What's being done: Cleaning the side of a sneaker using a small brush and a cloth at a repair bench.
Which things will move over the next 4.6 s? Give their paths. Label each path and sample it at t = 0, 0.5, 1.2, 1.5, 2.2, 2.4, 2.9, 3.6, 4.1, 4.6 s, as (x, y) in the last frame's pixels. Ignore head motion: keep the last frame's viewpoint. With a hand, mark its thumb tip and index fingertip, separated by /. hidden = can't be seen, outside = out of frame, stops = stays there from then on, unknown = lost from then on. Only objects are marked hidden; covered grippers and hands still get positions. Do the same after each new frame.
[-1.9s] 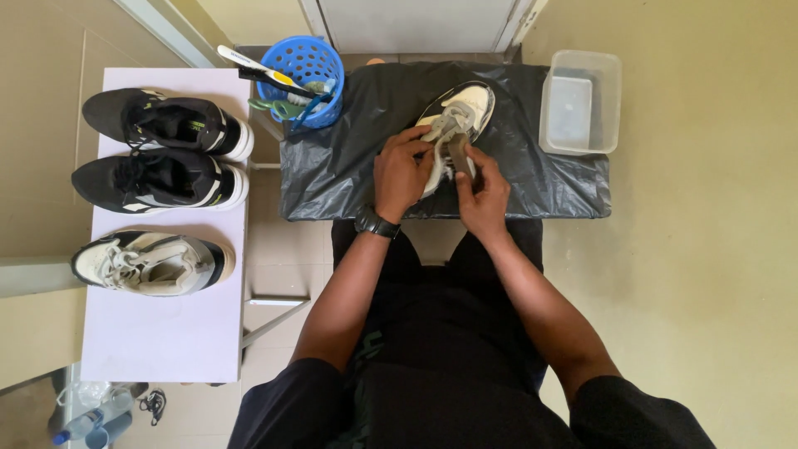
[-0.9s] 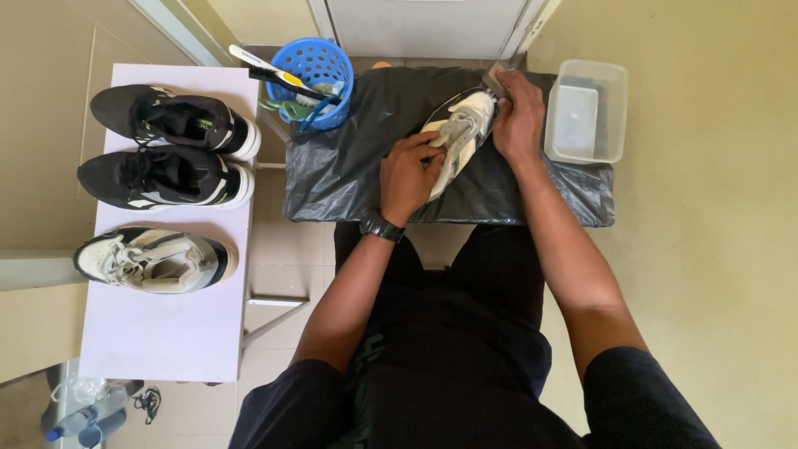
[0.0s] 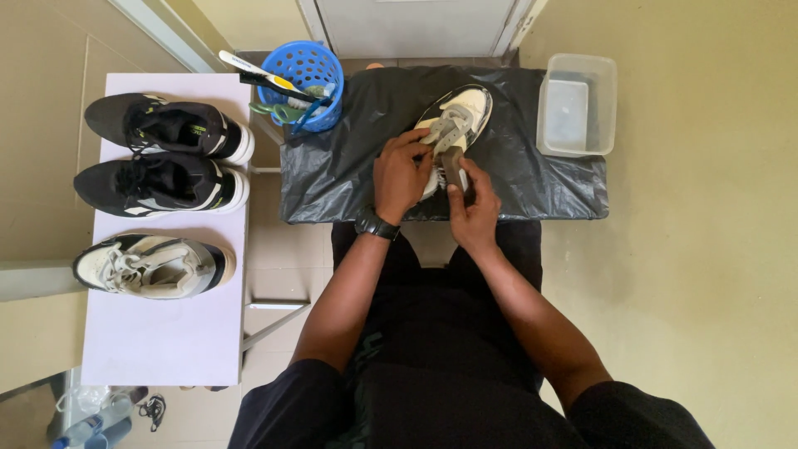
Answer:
small brown scrub brush: (454, 170) (493, 102) (489, 106) (462, 156) (489, 112) (492, 85) (486, 101) (454, 165) (491, 101) (483, 87)
right hand: (453, 184)/(463, 160) (498, 119)/(498, 90) (487, 123)/(486, 97) (463, 169)/(469, 144) (491, 130)/(494, 100) (508, 112)/(493, 76) (490, 119)/(484, 91) (454, 181)/(462, 156) (497, 116)/(496, 88) (499, 114)/(486, 83)

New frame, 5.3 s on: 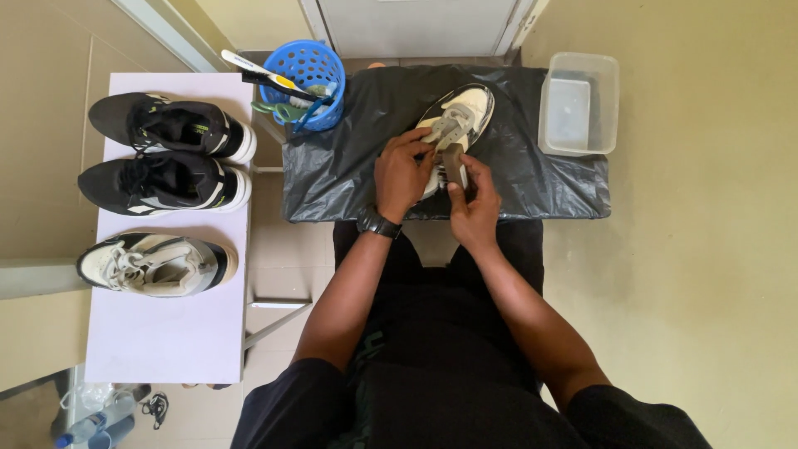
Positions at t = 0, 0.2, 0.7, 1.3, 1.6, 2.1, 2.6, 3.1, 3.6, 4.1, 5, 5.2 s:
small brown scrub brush: (454, 167) (464, 152) (490, 89) (487, 104) (462, 150) (475, 142) (490, 79) (491, 105) (458, 160) (485, 123) (491, 108) (475, 140)
right hand: (453, 182)/(462, 156) (463, 168)/(473, 141) (502, 114)/(493, 82) (485, 125)/(487, 97) (460, 166)/(468, 141) (474, 157)/(481, 130) (509, 108)/(494, 71) (491, 126)/(493, 97) (456, 178)/(464, 150) (489, 138)/(490, 109) (490, 128)/(492, 100) (474, 156)/(483, 128)

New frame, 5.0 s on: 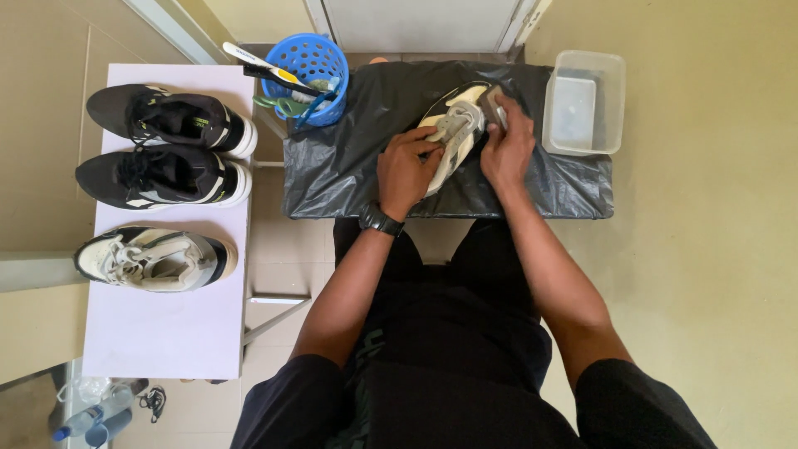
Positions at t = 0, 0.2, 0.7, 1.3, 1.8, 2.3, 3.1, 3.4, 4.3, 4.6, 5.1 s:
small brown scrub brush: (495, 106) (479, 138) (467, 158) (493, 76) (496, 86) (466, 166) (498, 88) (493, 75) (460, 161) (462, 165) (499, 94)
right hand: (494, 127)/(497, 98) (477, 155)/(487, 126) (465, 174)/(477, 148) (511, 100)/(497, 67) (507, 112)/(500, 78) (460, 181)/(477, 156) (509, 115)/(503, 79) (511, 98)/(497, 63) (456, 176)/(472, 151) (457, 180)/(472, 156) (506, 119)/(506, 85)

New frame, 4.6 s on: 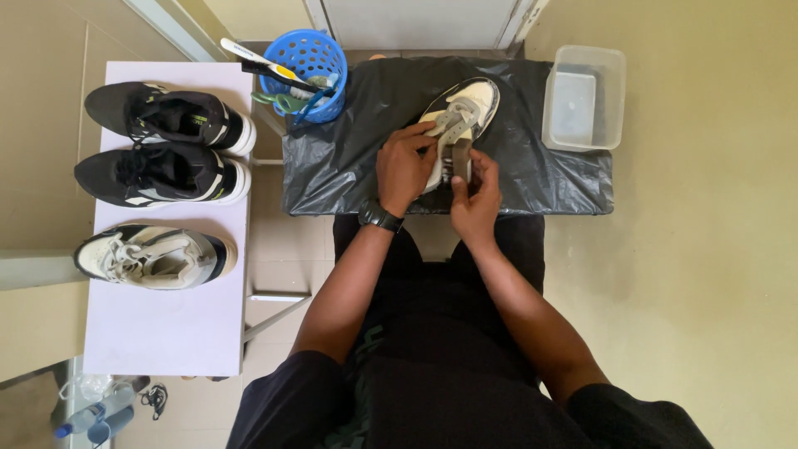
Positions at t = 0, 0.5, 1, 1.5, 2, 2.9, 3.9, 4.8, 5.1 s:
small brown scrub brush: (461, 161) (498, 90) (490, 70) (493, 104) (452, 174) (492, 68) (461, 164) (496, 77) (494, 70)
right hand: (456, 177)/(472, 152) (505, 115)/(506, 81) (511, 95)/(492, 59) (491, 127)/(496, 96) (448, 189)/(464, 164) (512, 95)/(494, 60) (456, 180)/(473, 154) (508, 103)/(500, 68) (510, 96)/(495, 59)

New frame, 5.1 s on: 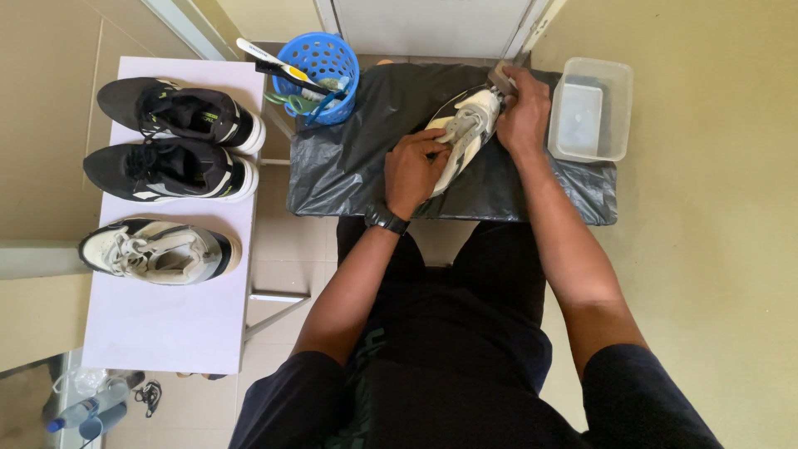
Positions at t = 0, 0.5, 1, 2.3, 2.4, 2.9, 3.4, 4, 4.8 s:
small brown scrub brush: (503, 80) (497, 127) (458, 183) (504, 95) (505, 109) (459, 184) (495, 119) (499, 78) (464, 177)
right hand: (518, 106)/(505, 69) (490, 142)/(506, 114) (454, 197)/(469, 173) (509, 121)/(508, 87) (500, 126)/(507, 97) (454, 198)/(471, 175) (494, 137)/(500, 106) (517, 105)/(501, 69) (460, 192)/(477, 170)

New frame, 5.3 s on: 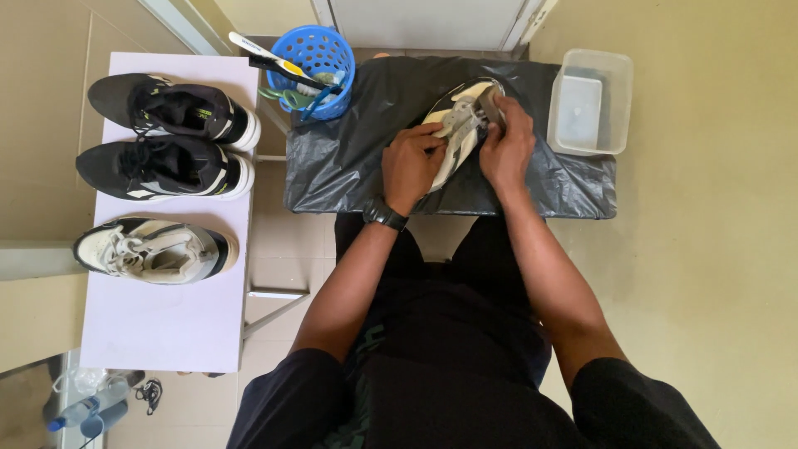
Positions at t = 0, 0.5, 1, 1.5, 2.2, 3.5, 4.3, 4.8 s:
small brown scrub brush: (494, 105) (492, 70) (499, 114) (458, 179) (500, 77) (456, 181) (496, 76) (494, 75)
right hand: (494, 124)/(499, 97) (506, 88)/(494, 62) (493, 130)/(508, 101) (453, 194)/(474, 170) (514, 105)/(502, 68) (452, 196)/(470, 173) (514, 106)/(500, 70) (512, 102)/(497, 69)

